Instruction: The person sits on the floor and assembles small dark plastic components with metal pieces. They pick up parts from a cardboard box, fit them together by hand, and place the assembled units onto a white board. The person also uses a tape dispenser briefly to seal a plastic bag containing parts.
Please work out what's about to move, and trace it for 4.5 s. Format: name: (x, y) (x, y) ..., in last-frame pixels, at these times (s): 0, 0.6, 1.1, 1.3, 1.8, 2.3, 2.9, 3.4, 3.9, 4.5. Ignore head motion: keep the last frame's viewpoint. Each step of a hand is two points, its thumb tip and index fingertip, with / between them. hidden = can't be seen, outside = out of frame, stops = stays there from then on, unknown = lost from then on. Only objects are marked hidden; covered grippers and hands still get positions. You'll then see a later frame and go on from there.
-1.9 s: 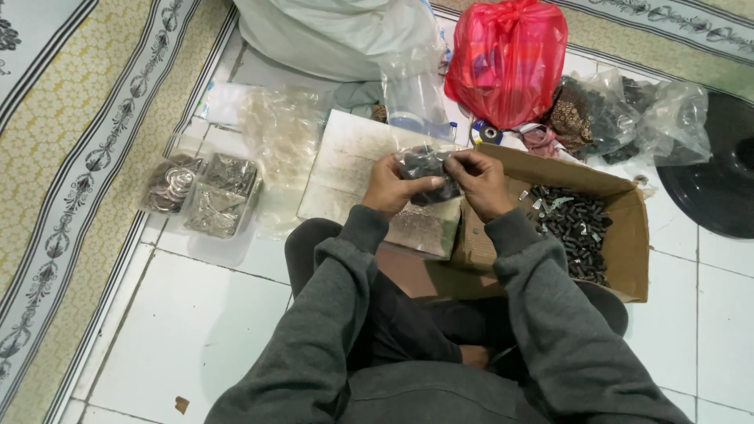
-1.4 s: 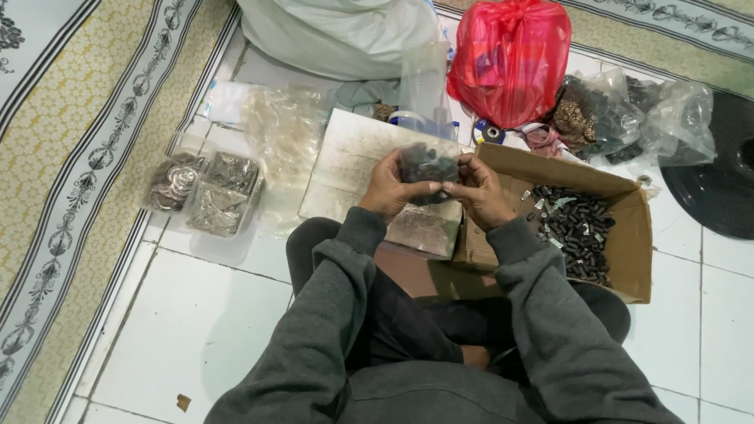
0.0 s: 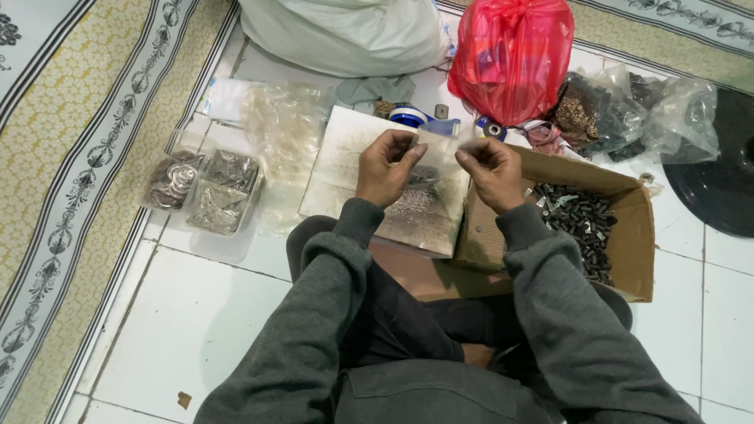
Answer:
clear plastic bag of dark parts: (431, 168) (435, 132) (422, 177) (421, 180) (418, 183) (419, 181) (419, 195) (420, 196) (424, 193) (412, 189)
left hand: (421, 147)/(417, 141) (421, 100)/(420, 102) (418, 213)/(414, 210) (409, 224)/(405, 218) (398, 210)/(390, 206) (399, 212)/(397, 190) (411, 216)/(412, 208) (406, 193)/(398, 199) (409, 186)/(400, 192) (407, 185)/(397, 192)
right hand: (454, 152)/(461, 148) (471, 111)/(475, 101) (449, 229)/(454, 224) (444, 237)/(448, 233) (445, 212)/(459, 201) (418, 225)/(411, 213) (434, 223)/(434, 214) (438, 192)/(439, 186) (442, 183)/(449, 180) (407, 215)/(417, 174)

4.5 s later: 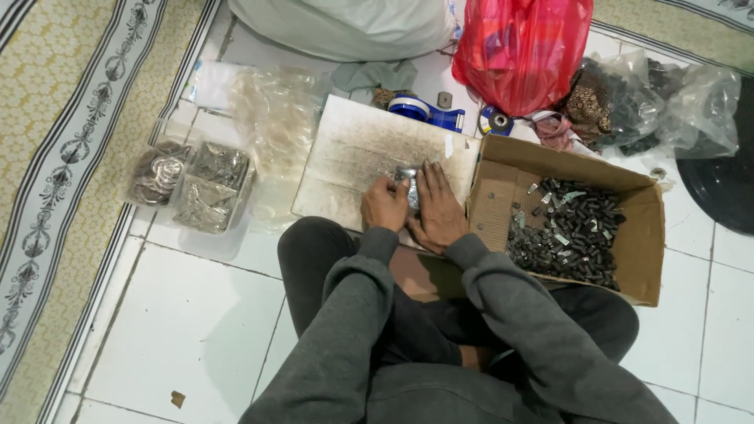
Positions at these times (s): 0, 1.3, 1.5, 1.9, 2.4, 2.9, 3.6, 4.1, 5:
clear plastic bag of dark parts: (411, 186) (426, 193) stops
strip of clear tape: hidden hidden hidden hidden hidden hidden (475, 120) (467, 125) (463, 135)
left hand: (406, 182)/(395, 188) (406, 136)/(396, 131) (425, 122)/(426, 117) (435, 121)/(442, 110) (431, 123)/(436, 106) (434, 119)/(439, 99) (453, 117)/(441, 115) (458, 115)/(436, 117) (451, 120)/(438, 118)
right hand: (406, 214)/(416, 171) (462, 131)/(459, 123) (457, 119)/(455, 113) (445, 114)/(450, 121) (452, 116)/(459, 117) (465, 115)/(468, 86) (484, 120)/(490, 113) (472, 126)/(478, 120) (466, 134)/(471, 134)

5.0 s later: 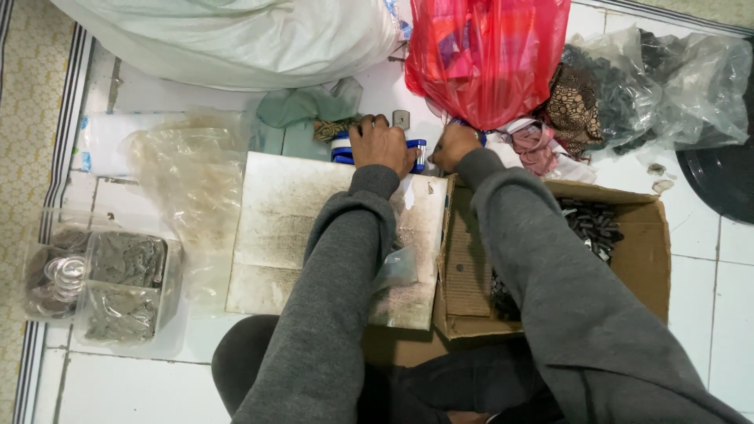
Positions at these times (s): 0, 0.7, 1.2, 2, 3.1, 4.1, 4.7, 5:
strip of clear tape: (430, 158) (439, 125) (444, 132) (434, 128) (434, 154) (447, 145) (486, 211) (479, 258)
left hand: (413, 150)/(396, 149) (398, 156)/(399, 145) (400, 160)/(396, 147) (400, 163)/(397, 147) (415, 150)/(404, 152) (423, 153)/(401, 118) (478, 208)/(455, 159) (467, 279)/(455, 230)
right hand: (433, 158)/(440, 154) (452, 112)/(465, 115) (457, 122)/(466, 117) (437, 118)/(464, 104) (445, 149)/(466, 135) (456, 144)/(475, 127) (494, 216)/(515, 178) (488, 245)/(490, 213)

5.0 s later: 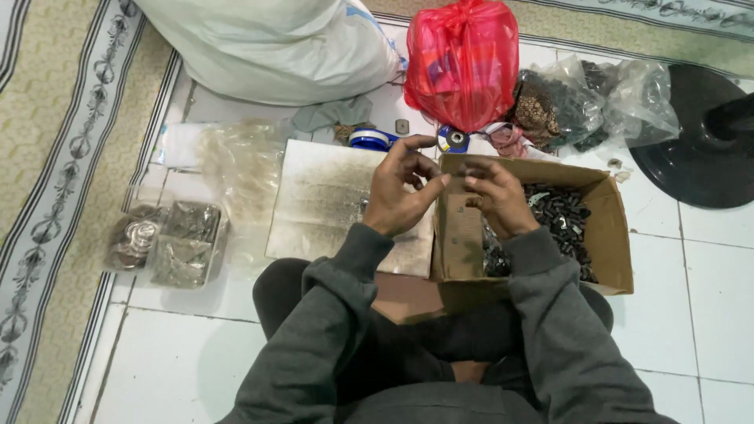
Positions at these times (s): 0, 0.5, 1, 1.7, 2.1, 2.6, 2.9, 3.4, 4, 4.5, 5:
clear plastic bag of dark parts: (364, 208) (364, 208) (364, 208) (364, 208) (364, 208) (364, 208) (364, 208) (364, 208) (364, 208) (386, 214) (392, 215)
strip of clear tape: (457, 178) (440, 227) (433, 251) (437, 263) (437, 270) (477, 257) (448, 279) (426, 304) (440, 268) (416, 178) (415, 171)
left hand: (446, 178)/(435, 140) (443, 231)/(436, 226) (421, 244)/(420, 248) (429, 267)/(429, 261) (434, 267)/(433, 270) (413, 266)/(424, 263) (397, 259)/(409, 250) (399, 259)/(401, 238) (397, 261)/(374, 227) (385, 234)/(369, 223) (374, 208)/(363, 210)
right hand: (466, 178)/(467, 159) (462, 272)/(438, 220) (450, 276)/(436, 250) (444, 262)/(444, 249) (435, 273)/(440, 251) (478, 250)/(465, 267) (443, 281)/(450, 271) (423, 308)/(421, 305) (432, 270)/(435, 267) (404, 222)/(420, 177) (403, 198)/(418, 169)

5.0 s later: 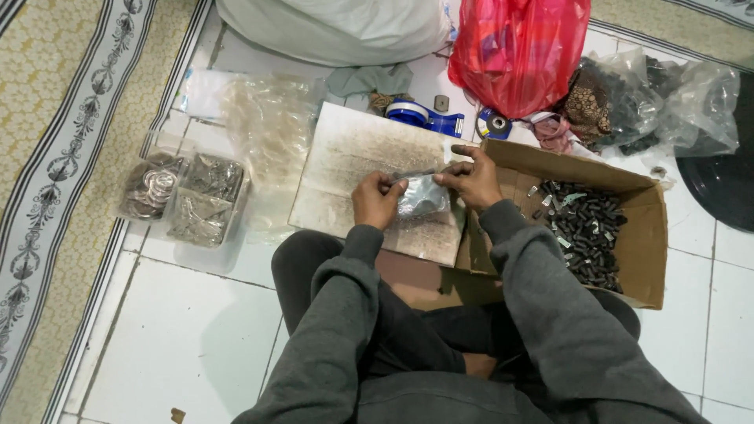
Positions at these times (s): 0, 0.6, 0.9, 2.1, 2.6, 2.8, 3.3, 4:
clear plastic bag of dark parts: (421, 193) (422, 196) (420, 196) (420, 197) (420, 197) (408, 198) (400, 199) (424, 184)
strip of clear tape: (452, 150) (439, 163) (429, 173) (419, 175) (419, 162) hidden hidden hidden
left hand: (403, 183)/(391, 184) (402, 184)/(395, 186) (402, 184)/(396, 186) (416, 189)/(394, 184) (413, 188)/(393, 184) (401, 184)/(391, 187) (394, 198)/(383, 171) (418, 165)/(397, 154)
right hand: (436, 177)/(454, 148) (431, 175)/(436, 166) (422, 188)/(429, 180) (418, 175)/(418, 169) (421, 152)/(421, 146) (414, 192)/(413, 157) (406, 220)/(404, 174) (432, 177)/(430, 154)

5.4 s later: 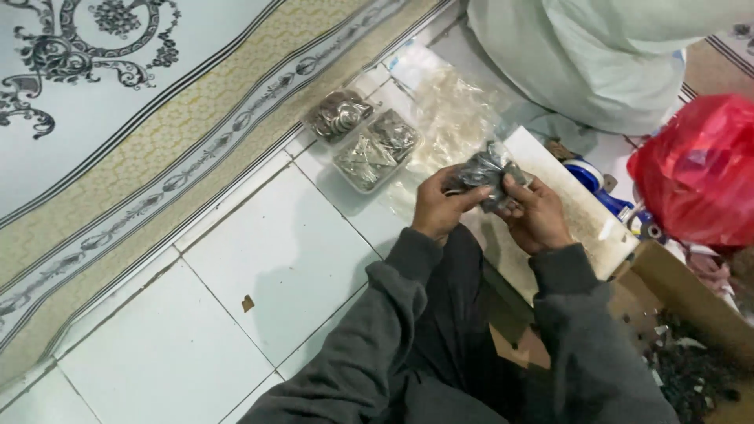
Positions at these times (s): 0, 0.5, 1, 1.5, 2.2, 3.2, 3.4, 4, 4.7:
clear plastic bag of dark parts: (483, 178) (382, 127) (356, 98) (360, 99) (351, 90) stops
small dark plastic component: hidden hidden hidden hidden hidden hidden hidden (619, 266) (661, 296)
small metal piece: hidden hidden hidden hidden hidden hidden hidden (604, 287) (649, 297)
left hand: (491, 188)/(468, 168) (379, 134)/(343, 128) (355, 101)/(340, 86) (360, 104)/(347, 87) (512, 200)/(511, 177) (636, 317)/(640, 308) (657, 311)/(647, 303) (620, 274)/(621, 262) (658, 301)/(663, 291)
right hand: (498, 169)/(506, 171) (411, 133)/(417, 122) (379, 115)/(387, 87) (387, 133)/(381, 111) (549, 285)/(550, 271) (681, 362)/(683, 356) (659, 339)/(663, 333) (598, 287)/(603, 285) (650, 301)/(659, 296)

